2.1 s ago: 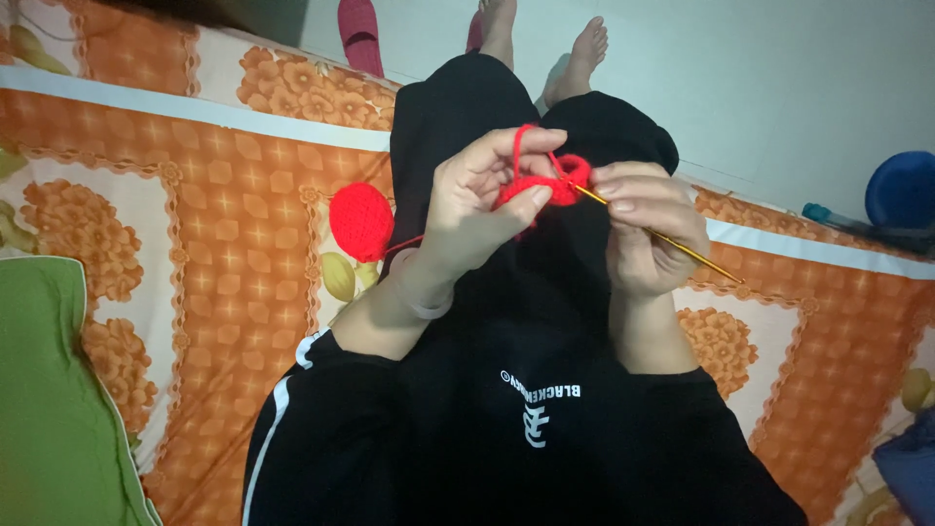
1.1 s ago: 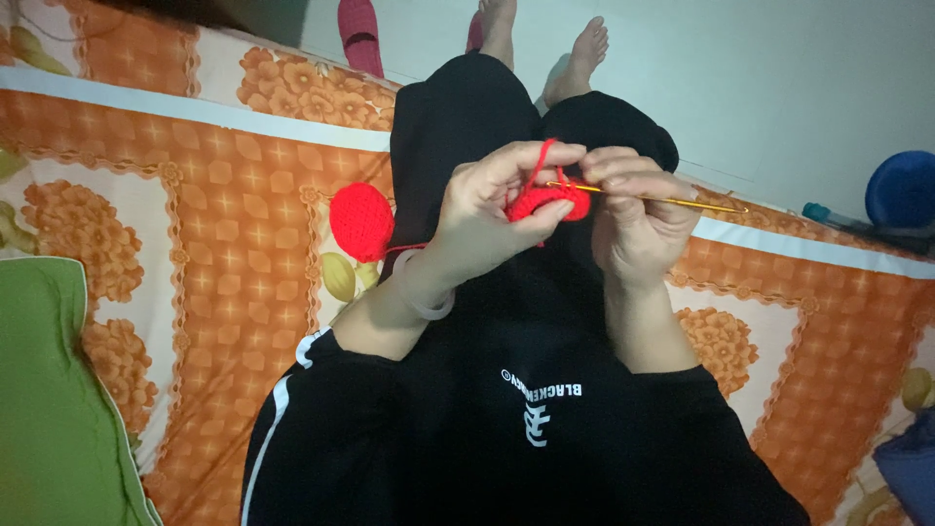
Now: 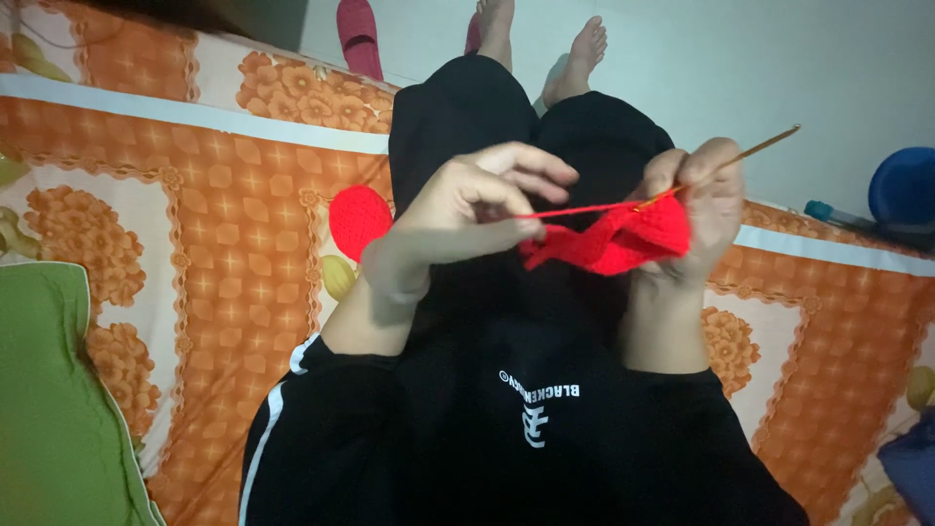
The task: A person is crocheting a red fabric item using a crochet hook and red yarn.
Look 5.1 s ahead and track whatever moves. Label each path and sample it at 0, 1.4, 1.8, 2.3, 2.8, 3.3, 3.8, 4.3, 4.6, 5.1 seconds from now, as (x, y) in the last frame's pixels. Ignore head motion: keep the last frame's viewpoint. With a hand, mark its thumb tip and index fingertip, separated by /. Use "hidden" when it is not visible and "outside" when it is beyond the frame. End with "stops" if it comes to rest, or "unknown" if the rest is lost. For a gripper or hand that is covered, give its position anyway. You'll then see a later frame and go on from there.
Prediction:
gold crochet hook: (716, 168) (708, 126) (694, 127) (705, 132) (671, 143) (679, 176) (667, 233) (664, 212) (666, 209) (645, 228)
red crocheted piece: (617, 238) (614, 192) (599, 193) (600, 204) (589, 208) (580, 209) (568, 186) (562, 183) (560, 204) (551, 185)
left hand: (535, 237)/(535, 242) (538, 187)/(535, 188) (577, 188)/(552, 184) (549, 219)/(573, 196) (568, 197)/(566, 100) (570, 195)/(564, 102) (572, 191)/(556, 138) (590, 197)/(556, 106) (575, 199)/(559, 103) (580, 178)/(544, 151)
right hand: (700, 179)/(693, 178) (667, 129)/(652, 133) (656, 130)/(643, 139) (680, 136)/(661, 141) (640, 152)/(627, 154) (642, 175)/(632, 174) (620, 195)/(638, 193) (614, 193)/(628, 197) (625, 190)/(632, 192) (605, 198)/(619, 200)

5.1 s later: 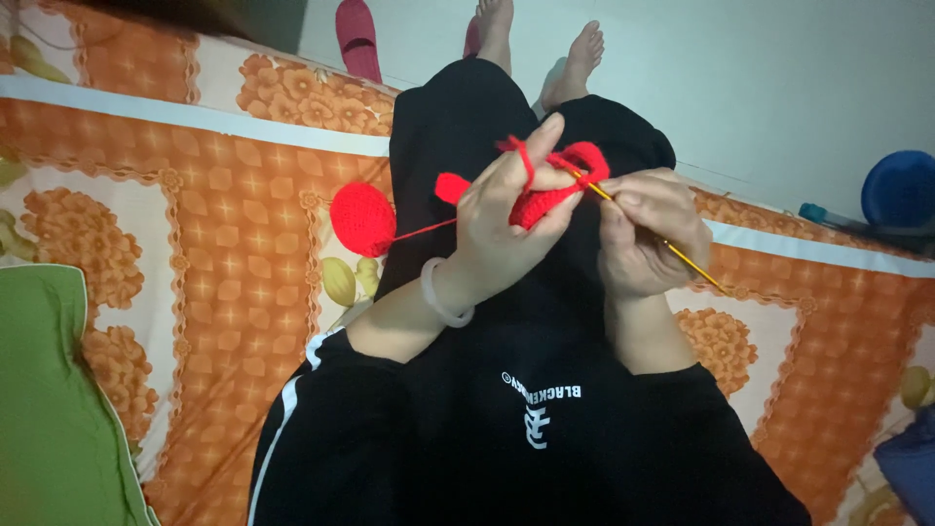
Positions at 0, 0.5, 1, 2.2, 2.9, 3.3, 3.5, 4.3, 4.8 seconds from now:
gold crochet hook: (649, 229) (648, 212) (645, 238) (685, 128) (686, 123) (689, 127) (699, 116) (689, 125) (700, 128)
red crocheted piece: (555, 187) (569, 180) (576, 176) (545, 113) (535, 121) (540, 103) stops
left hand: (583, 180)/(549, 153) (593, 189)/(549, 113) (589, 191)/(537, 118) (573, 126)/(564, 17) (556, 134)/(567, 35) (570, 95)/(572, 12) (565, 107)/(577, 20) (578, 98)/(579, 10) (569, 108)/(575, 12)
right hand: (609, 200)/(623, 201) (620, 195)/(631, 194) (586, 199)/(602, 199) (623, 121)/(625, 113) (646, 112)/(637, 114) (627, 109)/(648, 109) (644, 103)/(658, 100) (640, 105)/(631, 103) (655, 103)/(641, 112)

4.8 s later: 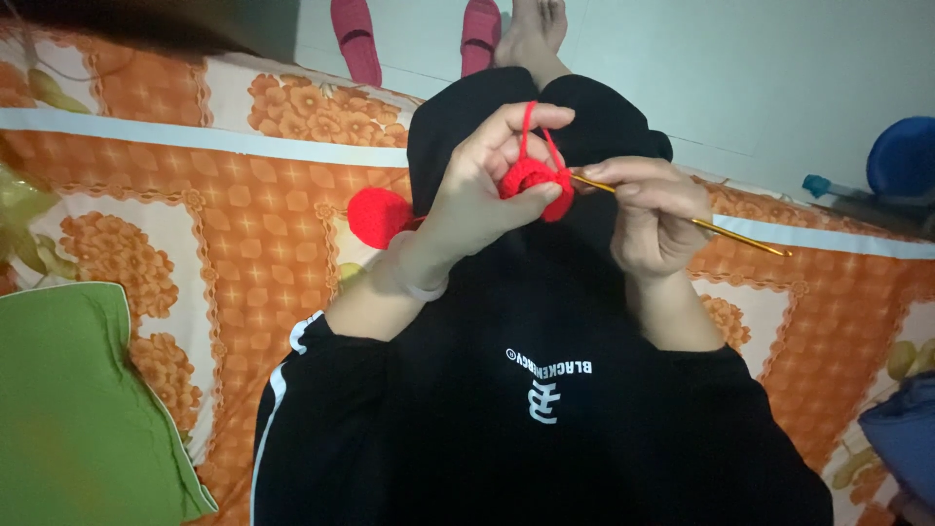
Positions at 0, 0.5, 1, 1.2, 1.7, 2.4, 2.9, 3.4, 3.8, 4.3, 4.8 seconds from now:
gold crochet hook: (676, 215) (694, 167) (654, 184) (648, 184) (662, 158) (676, 157) (686, 199) (675, 222) (684, 162) (683, 210) (665, 225)
red crocheted piece: (538, 186) (536, 185) (540, 183) (538, 178) (560, 170) (561, 172) (572, 164) (580, 162) (566, 167) (582, 159) (586, 158)
left hand: (561, 193)/(565, 114) (558, 191)/(574, 123) (565, 182)/(561, 113) (566, 174)/(561, 114) (568, 182)/(565, 117) (556, 172)/(559, 120) (562, 177)/(558, 129) stops
right hand: (638, 189)/(626, 196) (660, 165)/(646, 167) (600, 179)/(609, 175) (598, 177)/(604, 169) (623, 158)/(622, 157) (626, 160)/(621, 163) (611, 178)/(609, 172) (605, 178)/(602, 176) (625, 163)/(623, 160) (605, 174)/(600, 175) (605, 174)/(599, 169)

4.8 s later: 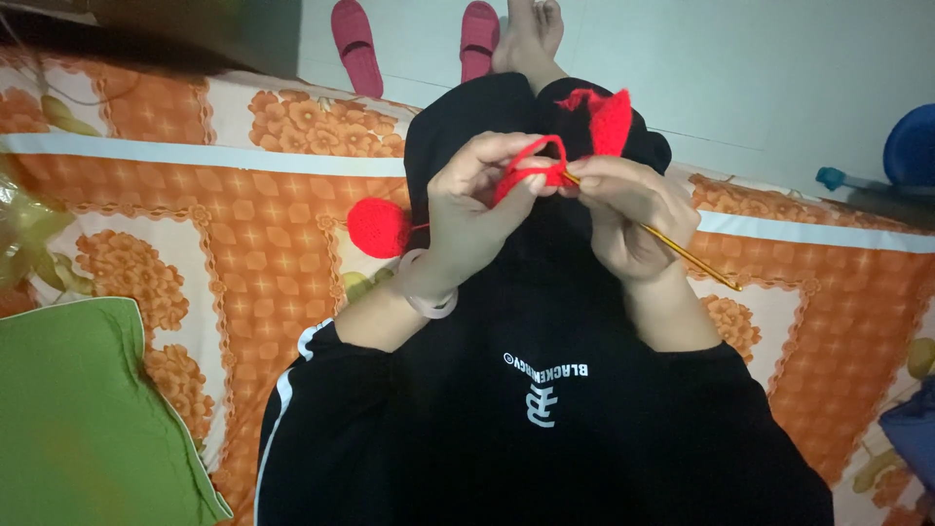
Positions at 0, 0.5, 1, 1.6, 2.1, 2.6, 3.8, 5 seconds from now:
gold crochet hook: (647, 229) (655, 222) (641, 234) (641, 241) (633, 230) (641, 233) (654, 186) (657, 195)
red crocheted piece: (565, 165) (563, 165) (574, 161) (580, 165) (587, 165) (558, 172) (533, 188) (551, 197)
left hand: (544, 181)/(539, 138) (522, 172)/(555, 150) (555, 192)/(538, 122) (571, 202)/(552, 138) (566, 193)/(548, 118) (544, 191)/(538, 118) (538, 184)/(545, 131) (561, 193)/(565, 139)
right hand: (586, 180)/(579, 176) (583, 184)/(583, 181) (588, 180)/(582, 178) (587, 182)/(579, 194) (575, 167)/(580, 180) (566, 181)/(569, 195) (597, 179)/(590, 181) (599, 181)/(602, 185)

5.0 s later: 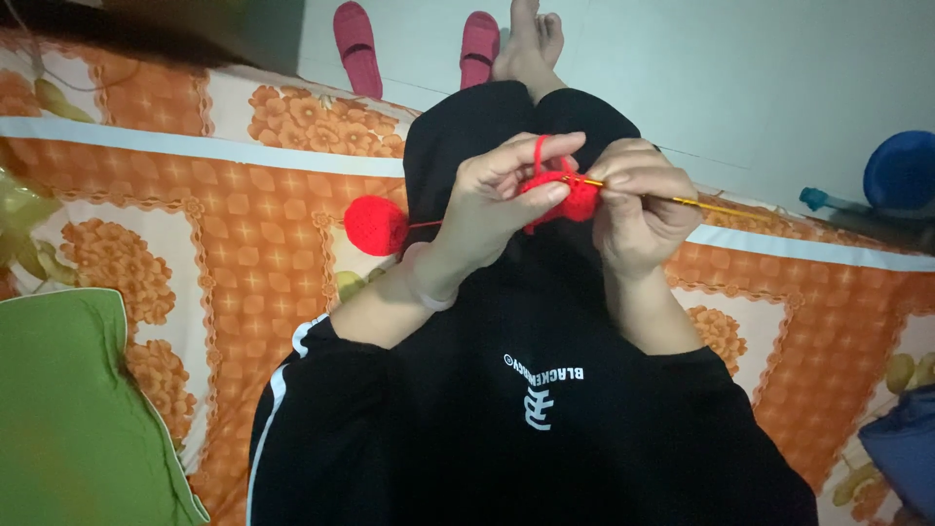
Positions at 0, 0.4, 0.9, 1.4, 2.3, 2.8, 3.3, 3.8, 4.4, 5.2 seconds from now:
gold crochet hook: (662, 197) (664, 168) (651, 183) (656, 172) (661, 171) (643, 189) (642, 182) (642, 218) (629, 229) (663, 214)
red crocheted piece: (560, 196) (574, 232) (603, 285) (581, 258) (568, 228) (520, 189) (547, 200) (535, 188) (557, 186) (542, 188)
red yarn ball: (375, 225) (375, 225) (375, 225) (360, 220) (374, 188) stops
left hand: (570, 192)/(576, 139) (547, 182)/(571, 170) (549, 200)/(552, 197) (509, 234)/(523, 212) (562, 215)/(529, 94) (548, 185)/(503, 99) (573, 200)/(531, 105) (578, 185)/(543, 120) (580, 181)/(522, 91) (558, 186)/(542, 92)
right hand: (607, 182)/(609, 186) (628, 179)/(628, 184) (657, 239)/(651, 226) (618, 207)/(618, 205) (603, 191)/(602, 189) (579, 186)/(583, 181) (587, 180)/(602, 173) (571, 185)/(586, 190) (585, 180)/(592, 183) (599, 191)/(605, 191)

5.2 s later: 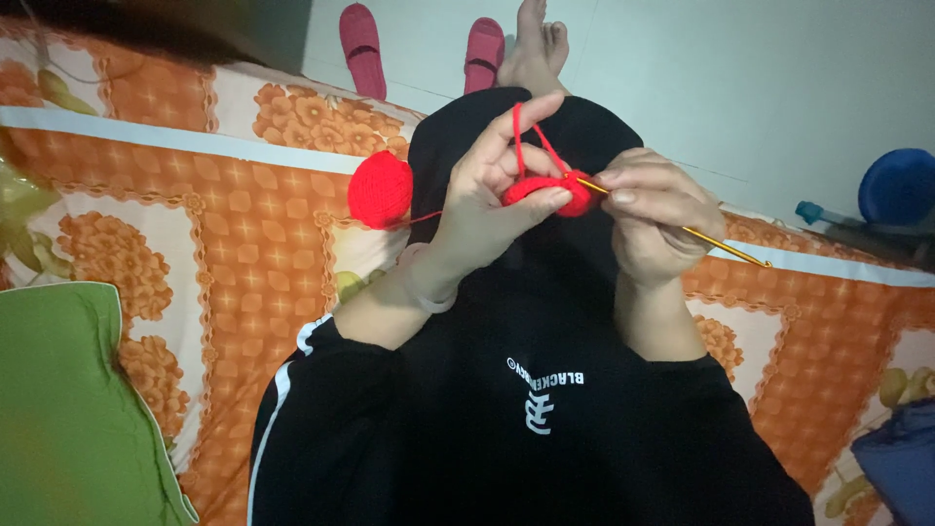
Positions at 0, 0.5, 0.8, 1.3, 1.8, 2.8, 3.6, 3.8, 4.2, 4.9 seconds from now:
gold crochet hook: (671, 222) (690, 202) (683, 189) (687, 219) (661, 164) (666, 162) (668, 151) (667, 150) (672, 148) (685, 183)
red crocheted piece: (551, 193) (549, 203) (545, 202) (541, 201) (545, 190) (551, 174) (549, 185) (553, 192) (547, 173) (542, 174)
left hand: (567, 192)/(553, 98) (564, 208)/(572, 116) (561, 203)/(575, 120) (559, 203)/(571, 118) (569, 191)/(576, 124) (561, 187)/(557, 133) (550, 174)/(569, 150) (549, 184)/(573, 165) (558, 175)/(564, 107) (552, 176)/(552, 110)
right hand: (607, 198)/(613, 198) (621, 190)/(619, 198) (625, 182)/(622, 191) (619, 193)/(616, 204) (625, 173)/(626, 175) (621, 160)/(614, 156) (636, 154)/(625, 149) (638, 151)/(625, 146) (638, 152)/(626, 149) (628, 175)/(618, 168)

